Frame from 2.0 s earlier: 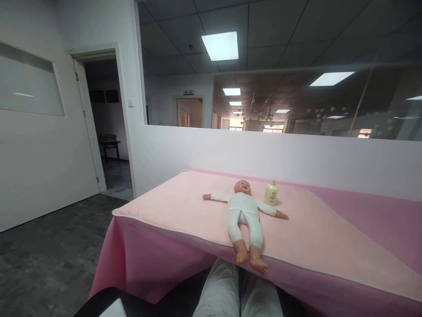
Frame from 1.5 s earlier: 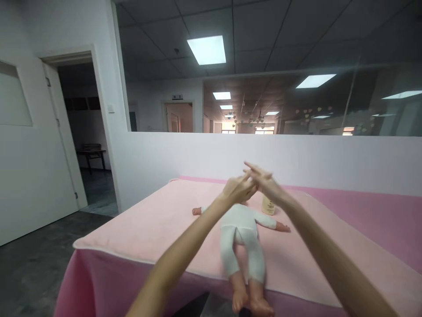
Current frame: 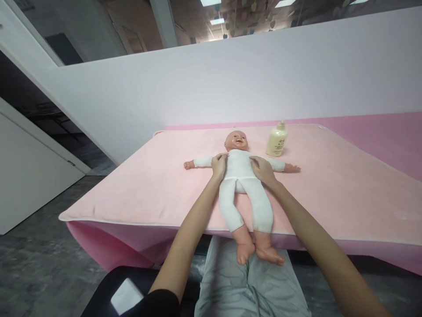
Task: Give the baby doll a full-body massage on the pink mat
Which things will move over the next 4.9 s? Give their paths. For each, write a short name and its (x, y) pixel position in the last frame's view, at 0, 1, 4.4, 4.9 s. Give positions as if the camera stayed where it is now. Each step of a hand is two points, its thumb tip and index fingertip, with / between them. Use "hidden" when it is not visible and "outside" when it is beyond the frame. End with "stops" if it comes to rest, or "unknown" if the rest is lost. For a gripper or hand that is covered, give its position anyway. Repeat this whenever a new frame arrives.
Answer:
left hand: (225, 156)/(230, 154) (221, 155)/(224, 153) (221, 156)/(219, 157) (228, 159)/(223, 158)
right hand: (252, 162)/(248, 158) (252, 162)/(248, 158) (262, 166)/(266, 163) (272, 162)/(275, 160)

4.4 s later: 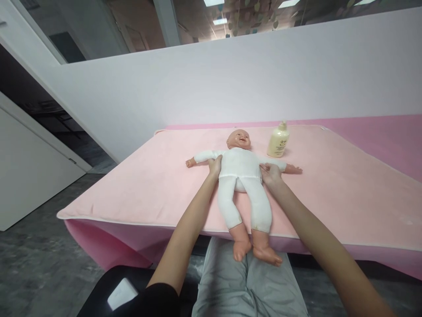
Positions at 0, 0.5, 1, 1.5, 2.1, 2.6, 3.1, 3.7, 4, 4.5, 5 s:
left hand: (222, 156)/(219, 157) (228, 159)/(223, 158) (220, 158)/(208, 149) (223, 164)/(231, 149) (224, 160)/(217, 148) (209, 155)/(202, 155) (222, 159)/(218, 144) (221, 163)/(230, 151) (222, 162)/(227, 147) (216, 156)/(200, 148) (221, 157)/(217, 146)
right hand: (263, 167)/(267, 164) (274, 163)/(276, 161) (273, 153)/(277, 155) (266, 162)/(261, 149) (268, 159)/(271, 150) (276, 162)/(280, 159) (268, 161)/(270, 142) (264, 162)/(256, 153) (263, 162)/(265, 151) (277, 156)/(279, 157) (270, 158)/(278, 148)

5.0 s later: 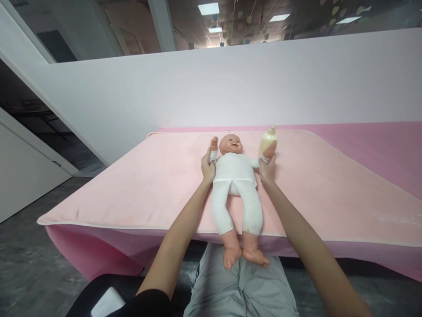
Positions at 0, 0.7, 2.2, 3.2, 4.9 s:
left hand: (213, 160)/(210, 149) (216, 163)/(219, 152) unknown
right hand: (260, 160)/(268, 152) (255, 164)/(256, 156) (260, 161)/(267, 152) (265, 161)/(268, 159) (255, 161)/(258, 156)

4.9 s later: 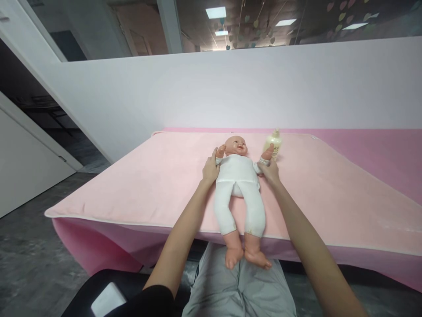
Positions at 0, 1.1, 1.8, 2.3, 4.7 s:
left hand: (219, 164)/(215, 148) (215, 162)/(213, 149) (217, 164)/(218, 151) (205, 158)/(202, 155) (210, 158)/(198, 150)
right hand: (258, 163)/(262, 158) (258, 163)/(260, 154) (256, 165)/(258, 157) (273, 160)/(272, 158) (269, 159)/(278, 154)

